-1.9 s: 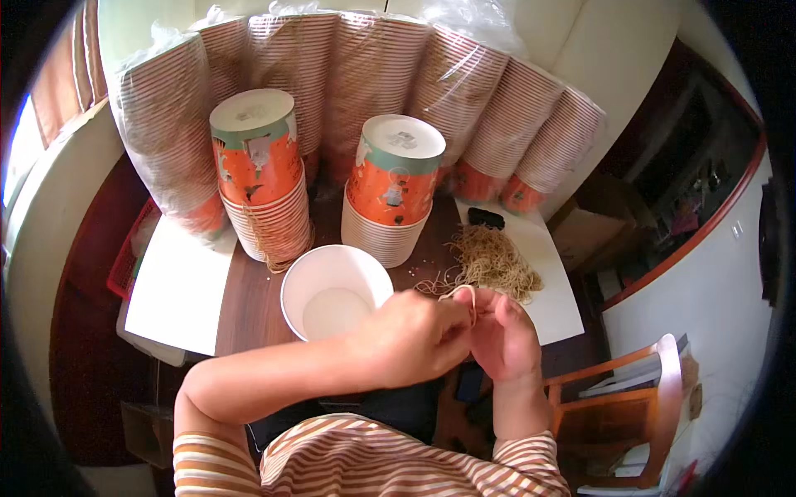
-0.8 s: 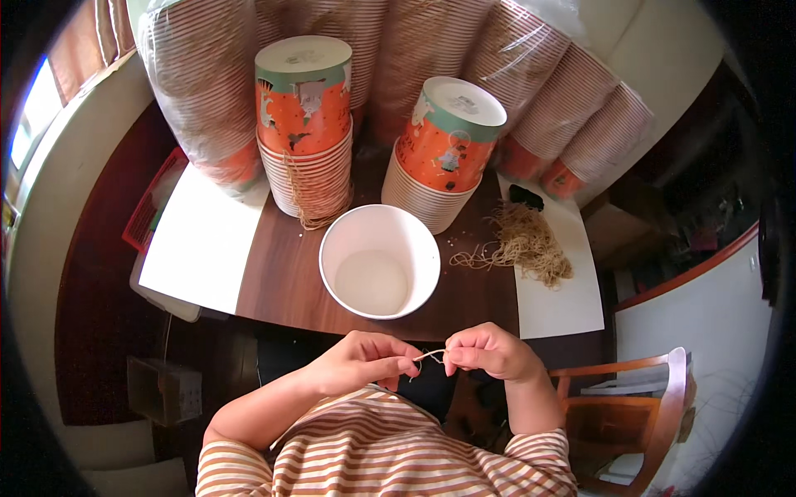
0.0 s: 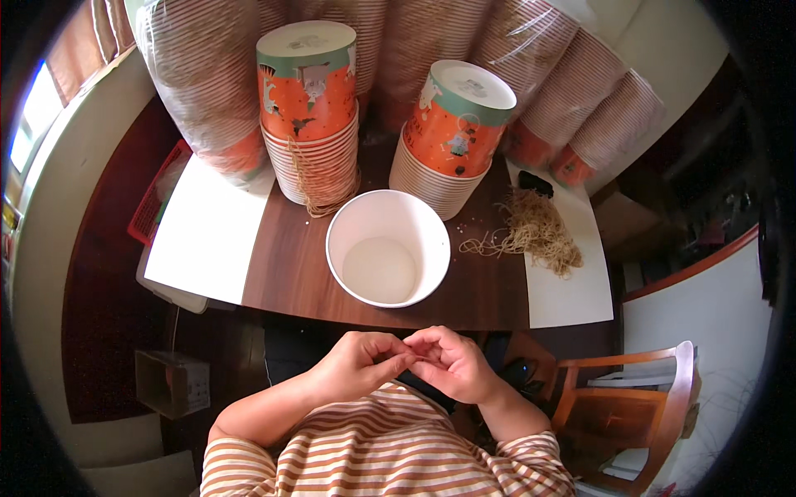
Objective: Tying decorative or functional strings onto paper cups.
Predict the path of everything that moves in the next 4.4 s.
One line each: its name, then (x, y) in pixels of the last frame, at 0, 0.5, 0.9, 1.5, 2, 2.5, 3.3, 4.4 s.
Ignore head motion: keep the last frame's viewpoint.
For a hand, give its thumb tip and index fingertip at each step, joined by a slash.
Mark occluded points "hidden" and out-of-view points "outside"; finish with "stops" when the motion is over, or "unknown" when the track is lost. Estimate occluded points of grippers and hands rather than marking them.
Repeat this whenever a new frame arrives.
piece of tan twine: (415, 358) (410, 353) (406, 351) (382, 345) (410, 297) (409, 295) (409, 296) (357, 318)
left hand: (407, 360)/(409, 361) (403, 353)/(410, 354) (400, 362)/(401, 353) (369, 356)/(378, 350) (310, 264)/(314, 253) (319, 262)/(322, 251) (320, 264)/(322, 251) (347, 319)/(349, 323)
right hand: (413, 369)/(408, 343) (418, 353)/(418, 346) (414, 352)/(416, 347) (394, 352)/(393, 352) (349, 254)/(353, 257) (344, 253)/(347, 254) (339, 252)/(342, 255) (365, 337)/(366, 329)

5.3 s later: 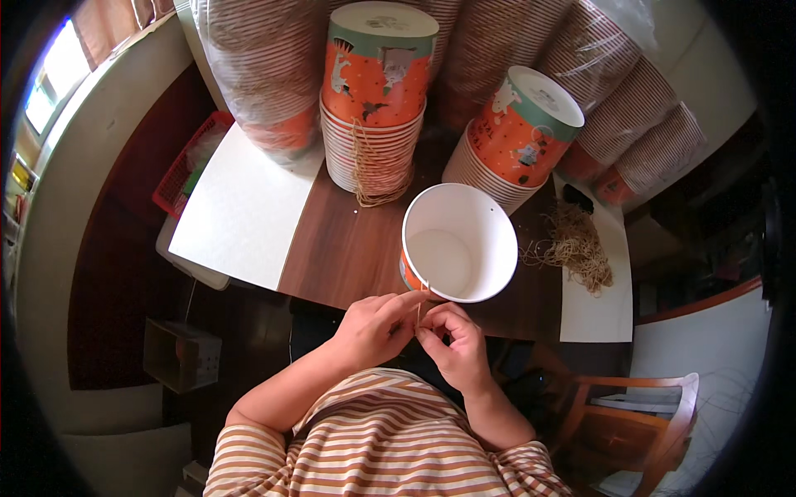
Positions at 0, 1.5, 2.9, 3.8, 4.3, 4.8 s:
orange paper cup with white interior: (458, 245) (421, 231) stops
piece of tan twine: (419, 316) (410, 298) (409, 295) (407, 297) (408, 297) (412, 292)
left hand: (411, 321)/(428, 292) (404, 306)/(405, 307) (402, 307)/(401, 295) (396, 306)/(397, 306) (390, 302)/(392, 299) (405, 302)/(402, 293)
right hand: (420, 330)/(424, 327) (424, 298)/(410, 297) (417, 295)/(408, 290) (419, 292)/(404, 288) (420, 298)/(411, 295) (419, 299)/(415, 295)

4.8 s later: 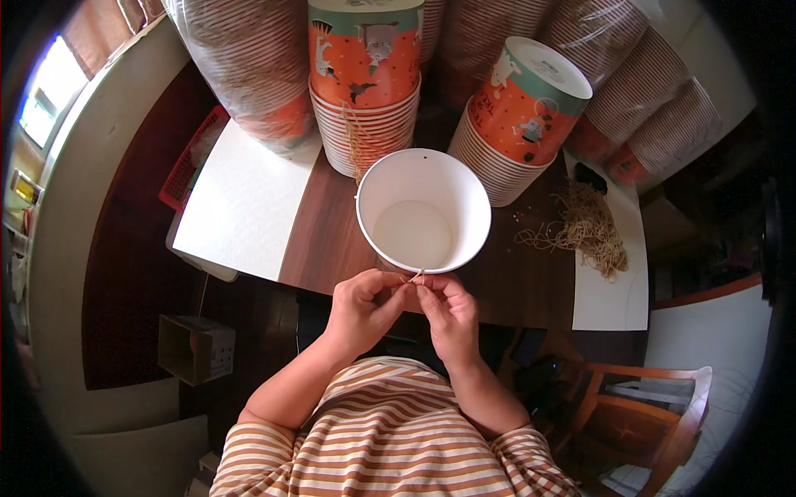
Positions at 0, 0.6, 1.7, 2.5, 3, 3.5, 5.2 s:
orange paper cup with white interior: (423, 212) (423, 212) (423, 212) (424, 212) (414, 208) (417, 209) (431, 199)
piece of tan twine: (414, 280) (410, 278) (409, 275) (412, 281) (410, 286) (410, 289) (426, 306)
left hand: (407, 291)/(403, 282) (400, 287)/(399, 286) (399, 282)/(399, 287) (394, 295)/(393, 298) (394, 305)/(399, 305) (400, 316)/(398, 318) (361, 321)/(390, 347)
right hand: (421, 287)/(417, 283) (419, 286)/(416, 283) (420, 286)/(422, 285) (419, 282)/(425, 281) (413, 292)/(408, 289) (416, 282)/(410, 280) (379, 363)/(373, 328)

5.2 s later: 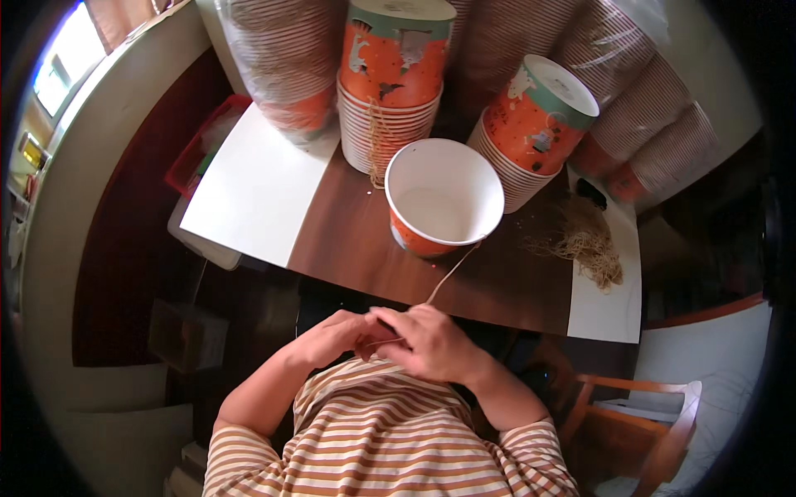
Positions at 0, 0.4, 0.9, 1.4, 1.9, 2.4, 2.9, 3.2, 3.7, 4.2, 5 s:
orange paper cup with white interior: (443, 199) (443, 198) (443, 198) (443, 198) (443, 198) (443, 198) (443, 198) (443, 198) (443, 198) (455, 233) (451, 245)
piece of tan twine: (432, 299) (445, 321) (424, 297) (435, 299) (437, 293) (439, 294) (441, 293) (457, 275) (450, 279) (431, 255) (406, 222)
left hand: (368, 311)/(393, 339) (375, 335)/(382, 345) (401, 324)/(402, 337) (392, 320)/(399, 334) (402, 331)/(405, 338) (398, 320)/(404, 331) (399, 327)/(401, 331) (402, 320)/(402, 312) (422, 208)/(415, 193) (402, 214)/(402, 209) (383, 225)/(388, 221)
right hand: (384, 353)/(380, 318) (445, 315)/(448, 314) (398, 339)/(393, 305) (430, 310)/(431, 305) (410, 340)/(399, 307) (413, 325)/(415, 319) (411, 333)/(414, 325) (416, 319)/(421, 310) (445, 233)/(443, 233) (441, 210)/(443, 211) (415, 222)/(418, 222)

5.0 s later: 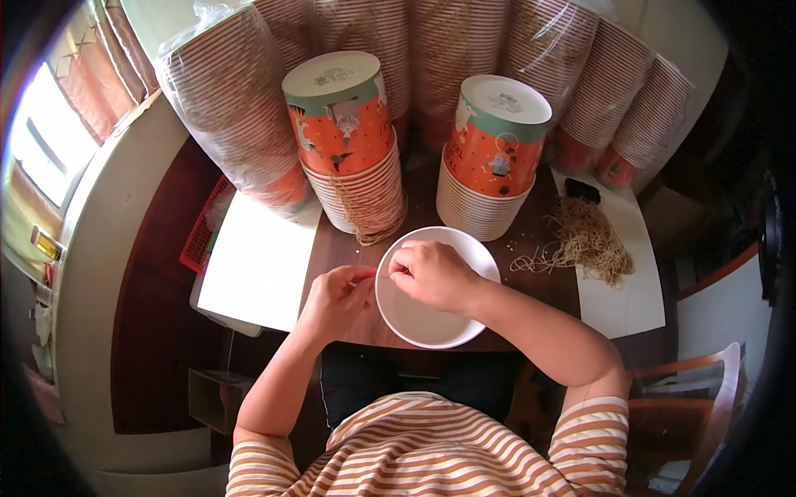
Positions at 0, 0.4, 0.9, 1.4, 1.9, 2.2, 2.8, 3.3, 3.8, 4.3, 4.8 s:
orange paper cup with white interior: (438, 287) (438, 288) (440, 286) (446, 295) (451, 292) (451, 290) (445, 294) (447, 295) (445, 296) (409, 279) (396, 276)
piece of tan twine: (388, 276) (386, 276) (384, 277) (491, 301) (433, 328) (489, 280) (466, 281) (471, 280) (454, 300) (418, 290) (401, 284)
left hand: (370, 281)/(375, 276) (371, 282)/(376, 276) (373, 283)/(378, 272) (382, 322)/(389, 326) (385, 345)/(392, 349) (410, 333)/(415, 326) (396, 341)/(396, 339) (396, 346)/(394, 342) (399, 355)/(393, 353) (393, 352)/(387, 347) (388, 351)/(383, 347)

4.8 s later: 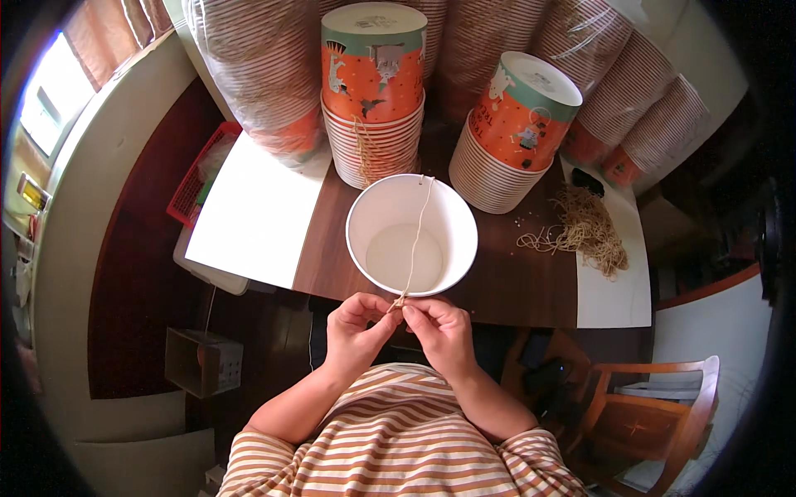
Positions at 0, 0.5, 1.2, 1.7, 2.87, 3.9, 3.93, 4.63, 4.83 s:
orange paper cup with white interior: (412, 235) (408, 235) (397, 234) stops

